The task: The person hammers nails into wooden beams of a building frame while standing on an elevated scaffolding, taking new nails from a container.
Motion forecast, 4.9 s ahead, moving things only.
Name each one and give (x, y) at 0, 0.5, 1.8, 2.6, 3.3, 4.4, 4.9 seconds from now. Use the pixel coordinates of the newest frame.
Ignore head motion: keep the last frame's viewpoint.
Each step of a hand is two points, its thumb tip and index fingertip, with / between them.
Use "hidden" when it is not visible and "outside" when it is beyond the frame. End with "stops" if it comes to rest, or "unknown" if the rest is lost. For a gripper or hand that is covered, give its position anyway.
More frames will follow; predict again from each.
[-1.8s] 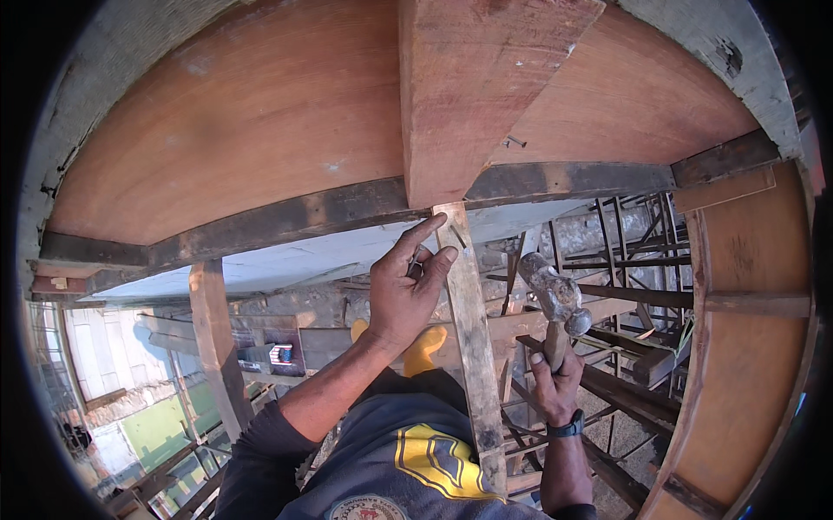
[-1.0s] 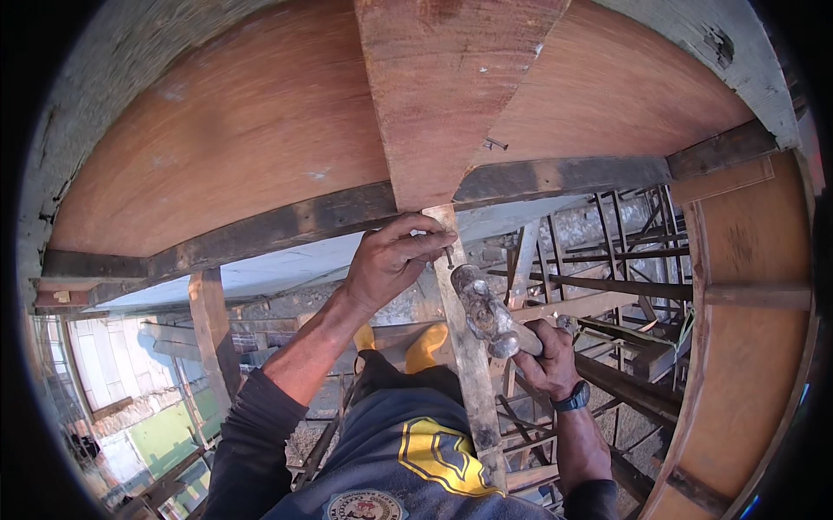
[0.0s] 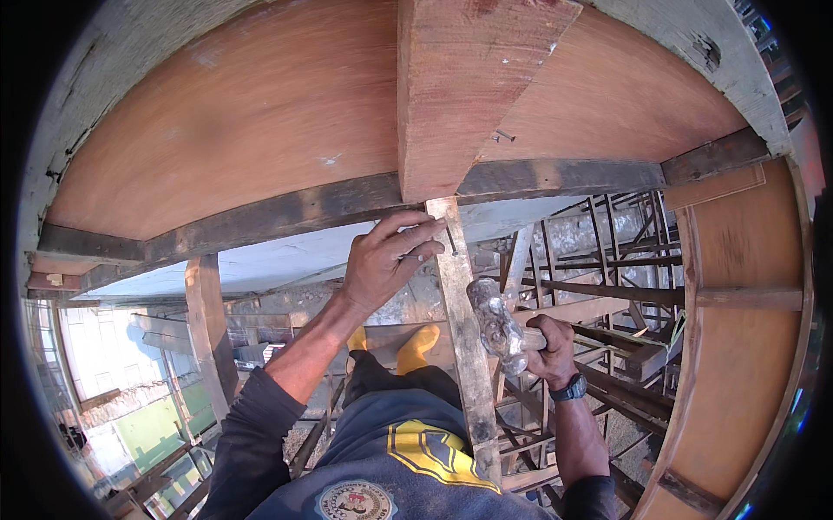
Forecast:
ball-peen hammer with wooden handle: (508, 331) (512, 310) (524, 348) (547, 331) (504, 353) (512, 317) (565, 399)
left hand: (424, 246)/(434, 227) (425, 270)/(483, 282) (423, 268)/(479, 288) (426, 270)/(480, 291) (457, 285)/(477, 320) stops
right hand: (516, 341)/(524, 326) (509, 343)/(522, 321) (518, 347)/(533, 325) (529, 321)/(545, 303) (519, 361)/(542, 317) (522, 320)/(545, 283) (531, 320)/(548, 311)

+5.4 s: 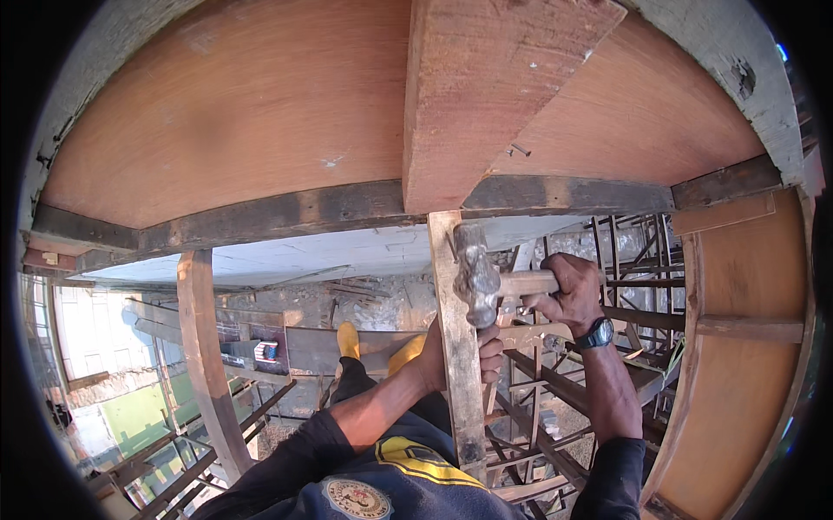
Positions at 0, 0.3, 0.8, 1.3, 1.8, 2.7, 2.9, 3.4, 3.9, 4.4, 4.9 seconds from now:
ball-peen hammer with wooden handle: (501, 281) (540, 387) (384, 378) (404, 368) (411, 365) (529, 329) (561, 413) (543, 391) (567, 419) (525, 322) (570, 414)
left hand: (464, 298)/(474, 337) (450, 299)/(468, 334) (361, 267)/(355, 297) (314, 289)/(301, 309) (351, 283)/(343, 311) (442, 300)/(494, 312) (432, 301)/(482, 339) (431, 297)/(482, 337) (431, 299)/(486, 339) (432, 299)/(487, 334) (427, 300)/(481, 346)
right hand: (519, 307)/(546, 290) (548, 391)/(558, 358) (385, 416)/(400, 411) (435, 335)/(421, 341) (406, 361)/(398, 367) (532, 366)/(558, 340) (541, 350)/(561, 323) (551, 364)/(570, 331) (549, 355)/(564, 320) (543, 338)/(568, 302) (542, 362)/(564, 327)

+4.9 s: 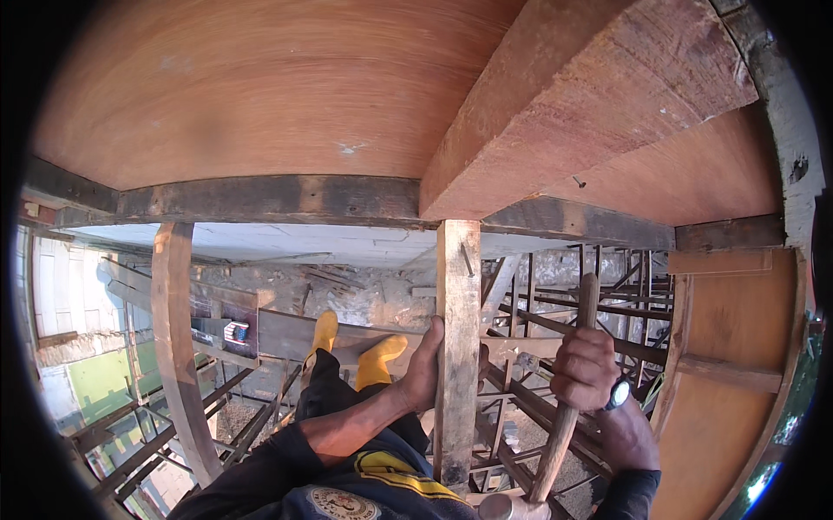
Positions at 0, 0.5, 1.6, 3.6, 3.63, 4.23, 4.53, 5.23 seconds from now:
ball-peen hammer with wooden handle: (557, 442) (522, 346) (517, 403) (541, 432) (556, 446) (539, 360) (530, 327) (529, 397)
left hand: (423, 312)/(472, 365) (423, 306)/(478, 351) (422, 306)/(476, 350) (423, 309)/(479, 342) (422, 310)/(477, 342) (421, 305)/(471, 352) (428, 295)/(474, 346) (421, 317)/(476, 353)
right hand: (534, 387)/(561, 355) (535, 364)/(565, 320) (531, 380)/(557, 343) (543, 371)/(563, 342) (542, 381)/(560, 353) (552, 354)/(571, 331) (547, 349)/(568, 316) (535, 392)/(561, 338)

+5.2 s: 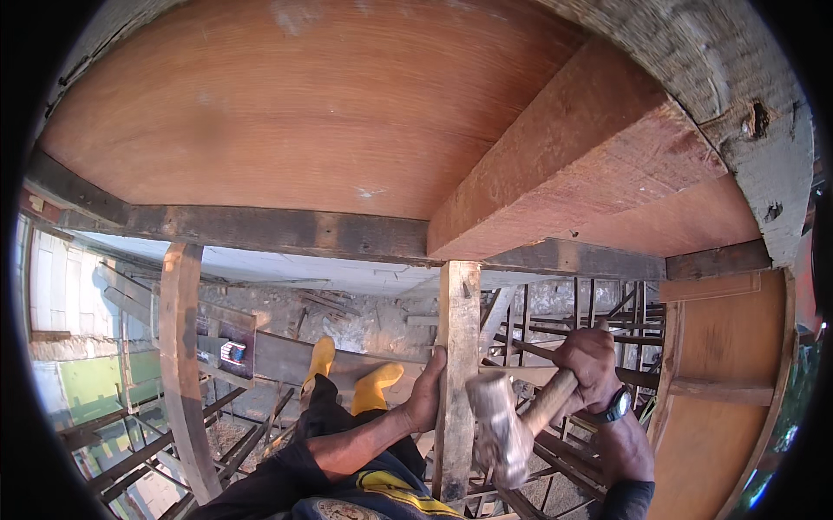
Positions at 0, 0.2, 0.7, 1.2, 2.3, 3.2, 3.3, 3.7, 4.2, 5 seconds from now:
ball-peen hammer with wooden handle: (528, 419) (509, 332) (560, 458) (510, 331) (551, 420) (515, 326) (527, 327) (581, 452) (449, 370) (435, 338)
left hand: (428, 344)/(479, 379) (436, 336)/(484, 372) (430, 341)/(479, 379) (435, 340)/(477, 379) (433, 340)/(478, 370) (442, 342)/(485, 368) (437, 338)/(477, 370) (401, 333)/(386, 340) unknown
right hand: (534, 414)/(559, 365) (532, 351)/(556, 327) (539, 432)/(555, 387) (530, 354)/(557, 331) (552, 380)/(573, 361) (529, 349)/(553, 328) (545, 362)/(561, 354) (540, 512)/(498, 491) (431, 406)/(384, 374) (412, 349)/(376, 344)

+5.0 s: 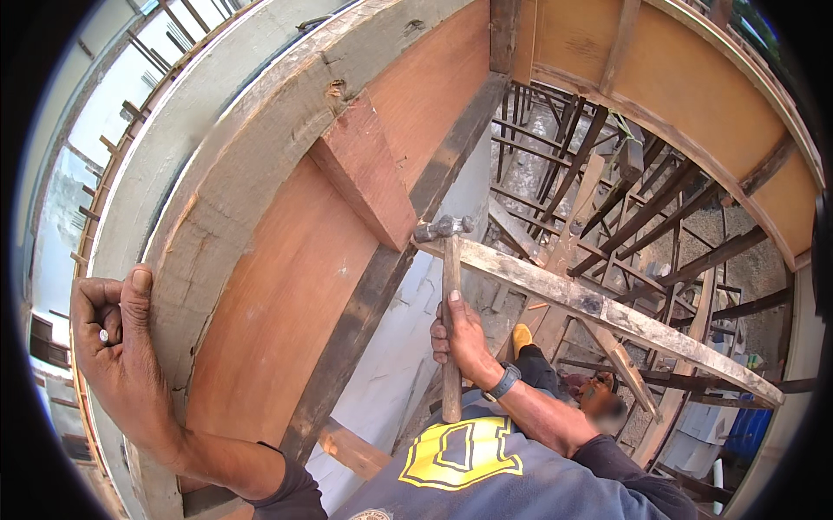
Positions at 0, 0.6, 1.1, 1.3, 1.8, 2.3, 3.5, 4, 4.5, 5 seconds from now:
ball-peen hammer with wooden handle: (452, 279) (500, 333) (506, 296) (484, 278) (472, 283) (469, 287) (454, 288) (455, 289) (504, 279) (507, 283)
steel nail: (104, 335) (262, 322) (340, 310) (361, 306) (355, 306) (344, 300) (422, 251) (452, 284) (470, 305) (470, 312)
left hand: (135, 271)/(134, 305) (363, 341)/(340, 322) (391, 296)/(360, 303) (389, 295)/(358, 304) (378, 286)/(345, 292) (365, 280)/(333, 294) (411, 262)/(427, 254) (422, 265)/(437, 263) (468, 306)/(463, 303) (468, 313)/(461, 312)
right hand: (451, 297)/(443, 322) (516, 357)/(527, 346) (507, 304)/(509, 295) (490, 287)/(490, 284) (487, 276)/(481, 298) (470, 299)/(467, 305) (451, 305)/(458, 302) (454, 304)/(460, 302) (483, 307)/(490, 296) (483, 310)/(490, 302)

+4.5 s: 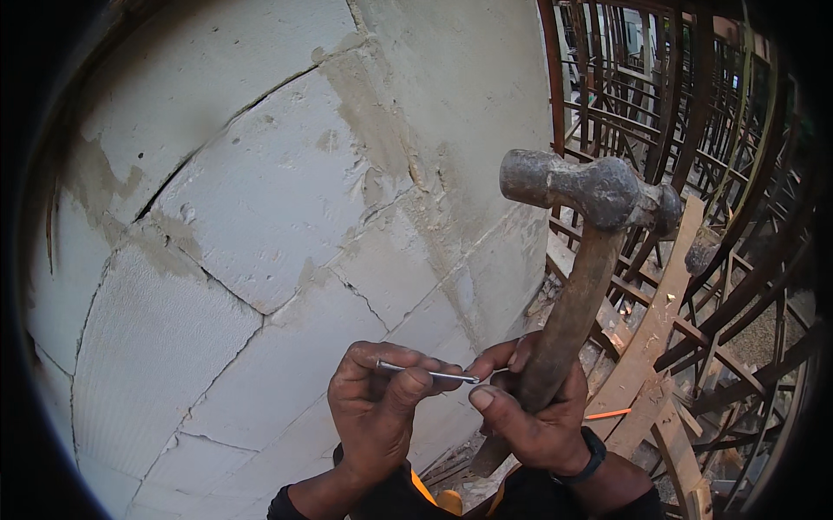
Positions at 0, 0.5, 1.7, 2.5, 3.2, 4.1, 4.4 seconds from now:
ball-peen hammer with wooden handle: (586, 273) (608, 284) (445, 324) (428, 364) (580, 452) (580, 473) (580, 473)
steel nail: (427, 372) (423, 398) hidden hidden hidden hidden (590, 401)
clear plastic container of nails: (703, 253) (703, 253) (703, 253) (703, 253) (703, 253) (693, 272) (665, 327)
left hand: (414, 373)/(406, 359) (417, 401)/(395, 388) (447, 415)/(448, 408) (457, 418)/(453, 424) (502, 471)/(495, 474) (520, 472)/(515, 468) (603, 368)/(610, 396)
right hand: (479, 395)/(513, 363) (475, 407)/(506, 383) (469, 411)/(479, 381) (472, 424)/(478, 391) (577, 477)/(587, 469) (697, 263)/(702, 268) (686, 344)/(690, 336)

